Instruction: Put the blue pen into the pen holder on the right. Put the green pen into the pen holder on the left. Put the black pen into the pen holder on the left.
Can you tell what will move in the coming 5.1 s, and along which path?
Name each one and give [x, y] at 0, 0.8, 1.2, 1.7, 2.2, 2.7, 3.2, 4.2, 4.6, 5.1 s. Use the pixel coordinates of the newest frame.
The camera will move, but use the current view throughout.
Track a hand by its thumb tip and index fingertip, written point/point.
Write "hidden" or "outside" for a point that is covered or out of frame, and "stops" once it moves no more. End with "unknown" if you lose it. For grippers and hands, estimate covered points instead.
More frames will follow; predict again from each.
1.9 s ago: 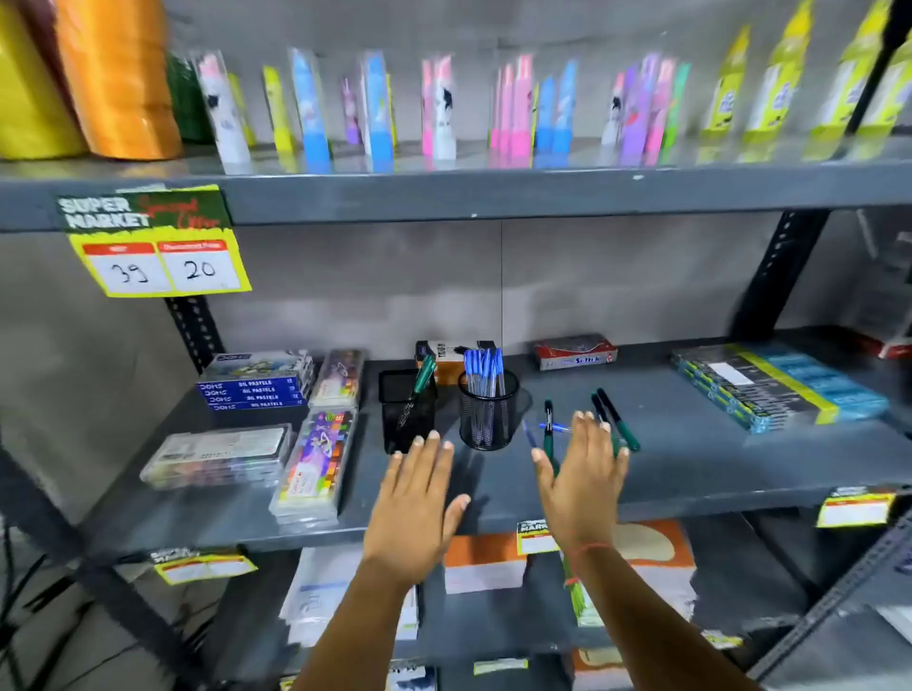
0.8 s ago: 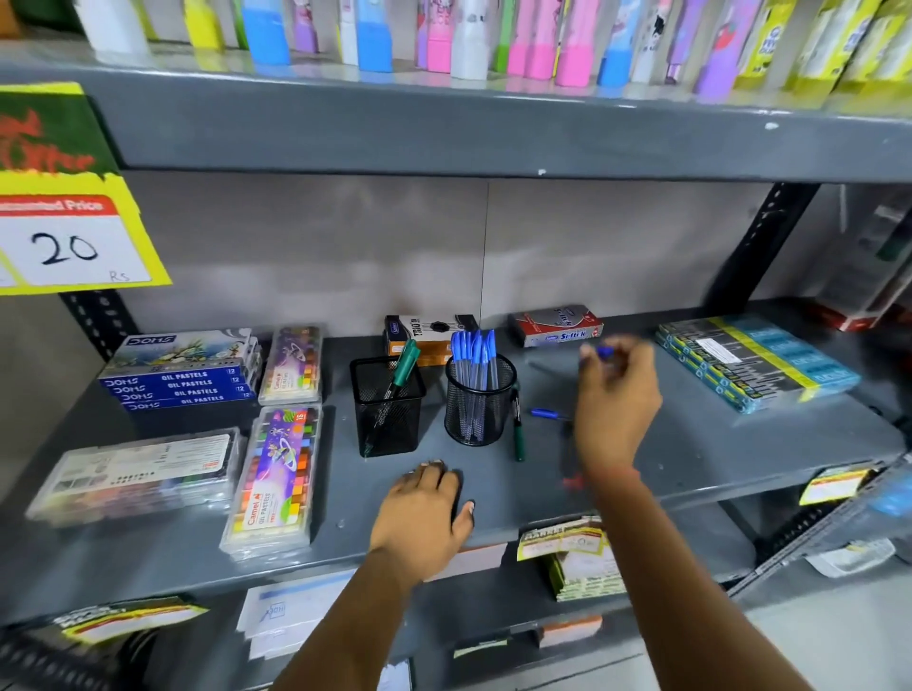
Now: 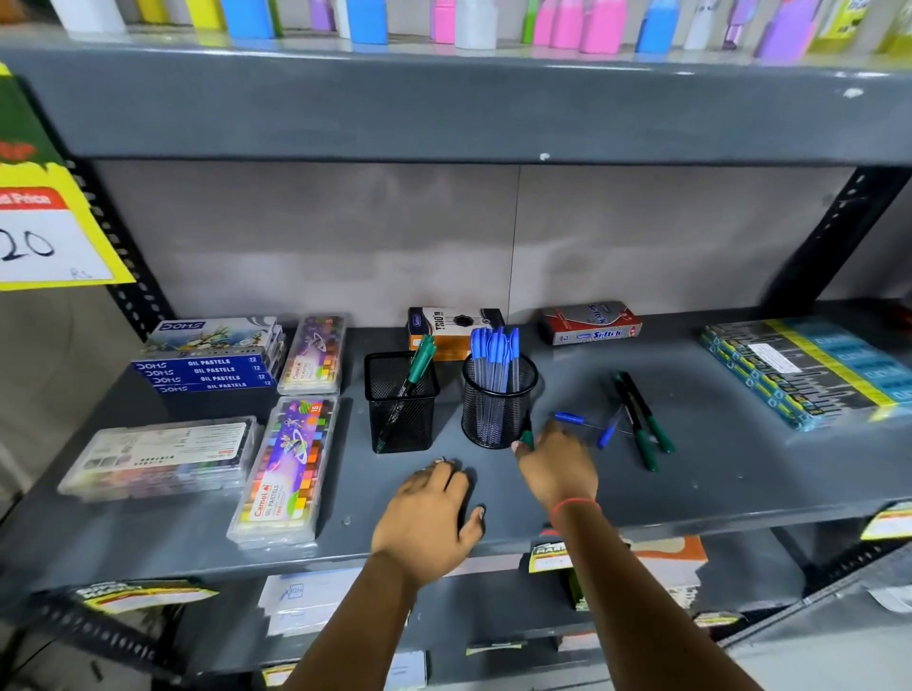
blue ballpoint pen: [581, 422] [581, 422] [581, 422] [567, 417] [580, 350] [514, 365] hidden hidden hidden hidden
blue ballpoint pen: [611, 426] [611, 426] [611, 426] [611, 426] [611, 426] [611, 426] [611, 426] hidden hidden [532, 340]
green marker pen: [527, 435] [458, 341] [413, 385] stops
left hand: [478, 506]/[464, 478] [438, 507]/[424, 461] [442, 507]/[428, 463] [477, 500]/[457, 450] stops
right hand: [522, 446]/[546, 440] [478, 302]/[483, 316] [474, 335]/[469, 348] [584, 418]/[581, 408] [588, 355]/[591, 353] [524, 354]/[524, 358] [571, 389]/[560, 383] [505, 368]/[512, 360] [542, 361]/[546, 362] [527, 345]/[533, 349]

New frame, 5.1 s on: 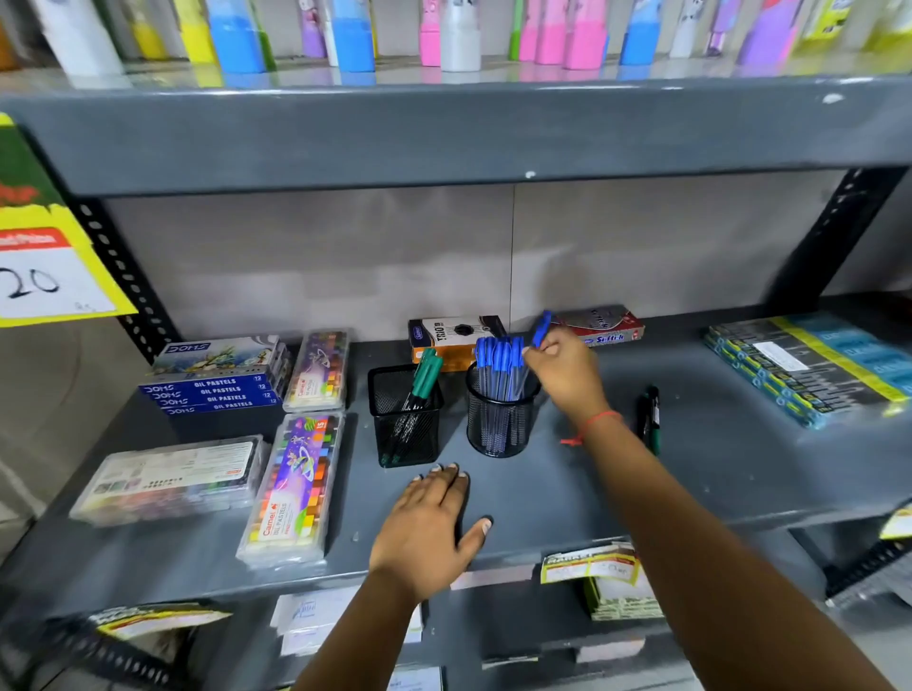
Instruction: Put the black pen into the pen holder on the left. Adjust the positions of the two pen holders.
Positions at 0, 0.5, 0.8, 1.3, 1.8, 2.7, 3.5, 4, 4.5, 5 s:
green marker pen: [653, 419] [652, 406] [611, 412] [450, 355] [434, 395] stops
black marker pen with green cap: [641, 419] [641, 419] [641, 419] [641, 419] [568, 388] [454, 341] [419, 387] stops
square black mesh pen holder: [406, 416] [406, 416] [406, 416] [406, 416] [406, 416] [406, 416] [406, 416] [405, 412] [402, 407] [401, 458]
round black mesh pen holder: [502, 410] [502, 410] [502, 410] [502, 410] [502, 410] [502, 410] [502, 410] [503, 407] [503, 408] [525, 456]
left hand: [486, 515]/[465, 460] [485, 513]/[465, 461] [485, 511]/[464, 460] [470, 514]/[450, 463] [470, 514]/[451, 464] [469, 513]/[449, 463] [470, 513]/[450, 470] [448, 438]/[351, 425] [439, 432]/[367, 428] [445, 487]/[365, 478]
right hand: [528, 354]/[534, 357] [635, 441]/[643, 427] [624, 427]/[638, 413] [466, 334]/[474, 300] [634, 405]/[644, 396] [466, 311]/[479, 295] [476, 348]/[484, 328] [471, 430]/[550, 394] [472, 427]/[516, 384] [488, 485]/[536, 437]

